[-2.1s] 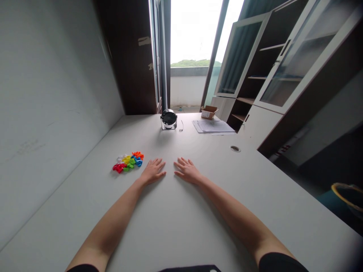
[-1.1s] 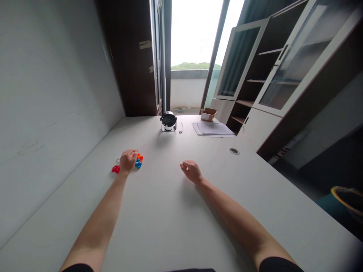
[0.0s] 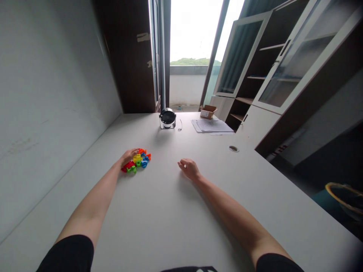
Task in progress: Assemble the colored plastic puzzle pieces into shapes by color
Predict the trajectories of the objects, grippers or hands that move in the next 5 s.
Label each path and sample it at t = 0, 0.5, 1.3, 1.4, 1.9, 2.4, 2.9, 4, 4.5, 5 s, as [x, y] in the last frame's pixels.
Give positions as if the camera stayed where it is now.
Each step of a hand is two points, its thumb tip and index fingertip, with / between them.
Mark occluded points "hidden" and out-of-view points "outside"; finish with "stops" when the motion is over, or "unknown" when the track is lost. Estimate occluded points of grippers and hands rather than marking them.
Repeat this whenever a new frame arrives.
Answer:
pile of colorful plastic puzzle pieces: [137, 161] [148, 164] [153, 164] [154, 164] [158, 162] [156, 164] [158, 166] [155, 162] stops
orange plastic puzzle piece: hidden hidden hidden hidden hidden hidden hidden [178, 154] [187, 150] [187, 148]
left hand: [139, 151]/[141, 151] [153, 152]/[155, 153] [154, 172]/[151, 158] [157, 172]/[153, 158] [160, 166]/[157, 156] [154, 155]/[153, 150] [161, 157]/[162, 156] [171, 171]/[176, 165] [170, 172]/[174, 169] [170, 173]/[176, 169]
right hand: [179, 163]/[182, 168] [179, 163]/[182, 169] [158, 156]/[156, 154] [157, 155]/[154, 154] [168, 154]/[165, 152] [171, 159]/[166, 156] [167, 158]/[162, 155] [179, 157]/[176, 157] [188, 155]/[185, 153] [186, 157]/[185, 151]

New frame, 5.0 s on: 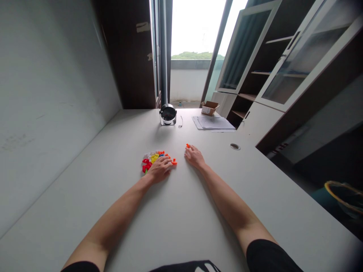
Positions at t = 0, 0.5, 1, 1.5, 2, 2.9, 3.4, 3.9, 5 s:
orange plastic puzzle piece: [174, 162] [174, 162] [174, 162] [182, 156] [194, 150] stops
left hand: [169, 171]/[175, 167] [170, 170]/[175, 165] [168, 168]/[171, 164] [168, 168]/[170, 164] [168, 168]/[170, 163] [168, 168]/[170, 163] [168, 168]/[170, 163] [168, 168]/[170, 163] [165, 163]/[167, 158]
right hand: [186, 155]/[185, 149] [186, 155]/[185, 148] [176, 164]/[174, 162] [183, 157]/[183, 156] [197, 151]/[195, 148] [193, 151]/[192, 151] [194, 151]/[192, 150] [193, 150]/[193, 148] [169, 166]/[164, 158]

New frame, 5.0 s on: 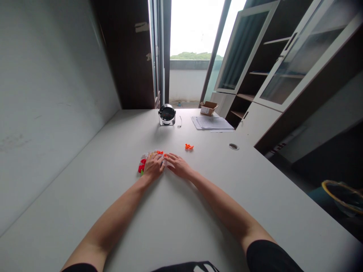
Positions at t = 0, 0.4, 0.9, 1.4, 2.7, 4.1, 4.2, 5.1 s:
orange plastic puzzle piece: [166, 156] [171, 154] [184, 152] [187, 149] stops
orange plastic puzzle piece: [160, 153] [160, 153] [160, 153] [160, 152] [170, 157] [192, 150] stops
right hand: [168, 166]/[163, 158] [173, 161]/[169, 158] [184, 156]/[182, 156] [186, 154]/[186, 156] [175, 163]/[171, 158] [196, 153]/[193, 152] [195, 153]/[193, 152] [189, 153]/[187, 155]

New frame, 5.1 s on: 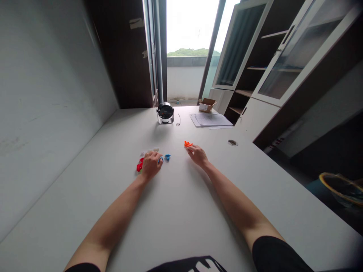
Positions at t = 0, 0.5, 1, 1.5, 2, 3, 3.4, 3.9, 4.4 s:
blue plastic puzzle piece: [167, 157] [167, 157] [167, 157] [167, 157] [167, 157] [169, 156] [171, 158] [176, 160] [175, 162]
left hand: [162, 160]/[164, 158] [162, 161]/[163, 160] [162, 160]/[163, 162] [158, 159]/[161, 157] [159, 160]/[162, 158] [163, 161]/[167, 158] [168, 166]/[170, 160] stops
right hand: [189, 150]/[187, 152] [176, 161]/[172, 157] [176, 162]/[172, 158] [176, 162]/[172, 159] [176, 162]/[173, 160] [175, 163]/[169, 156] [176, 161]/[172, 159] [180, 160]/[175, 158] [177, 163]/[173, 160]

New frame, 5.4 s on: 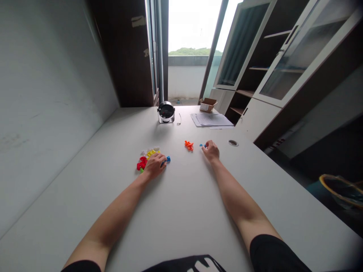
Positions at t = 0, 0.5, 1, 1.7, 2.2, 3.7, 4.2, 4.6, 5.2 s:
blue plastic puzzle piece: [168, 159] [168, 159] [168, 159] [168, 159] [170, 159] [172, 161] [175, 159] stops
right hand: [204, 147]/[206, 146] [203, 148]/[201, 149] [201, 148]/[201, 146] [201, 147]/[199, 147] [201, 148]/[198, 146] [176, 161]/[173, 160] [177, 161]/[174, 158] [177, 161]/[174, 157] [177, 161]/[177, 159]

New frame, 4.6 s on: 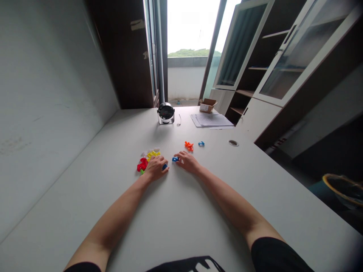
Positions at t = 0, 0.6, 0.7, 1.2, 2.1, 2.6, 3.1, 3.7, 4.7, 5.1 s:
blue plastic puzzle piece: [176, 159] [175, 160] [175, 160] [175, 160] [175, 159] [176, 160] [176, 160] [176, 159] [176, 159] [194, 143]
right hand: [177, 162]/[174, 158] [177, 162]/[177, 160] [177, 162]/[178, 160] [177, 161]/[179, 161] [178, 161]/[178, 160] [180, 160]/[179, 160] [179, 160]/[178, 160] [178, 161]/[176, 157] [178, 161]/[177, 157] [195, 144]/[197, 146]

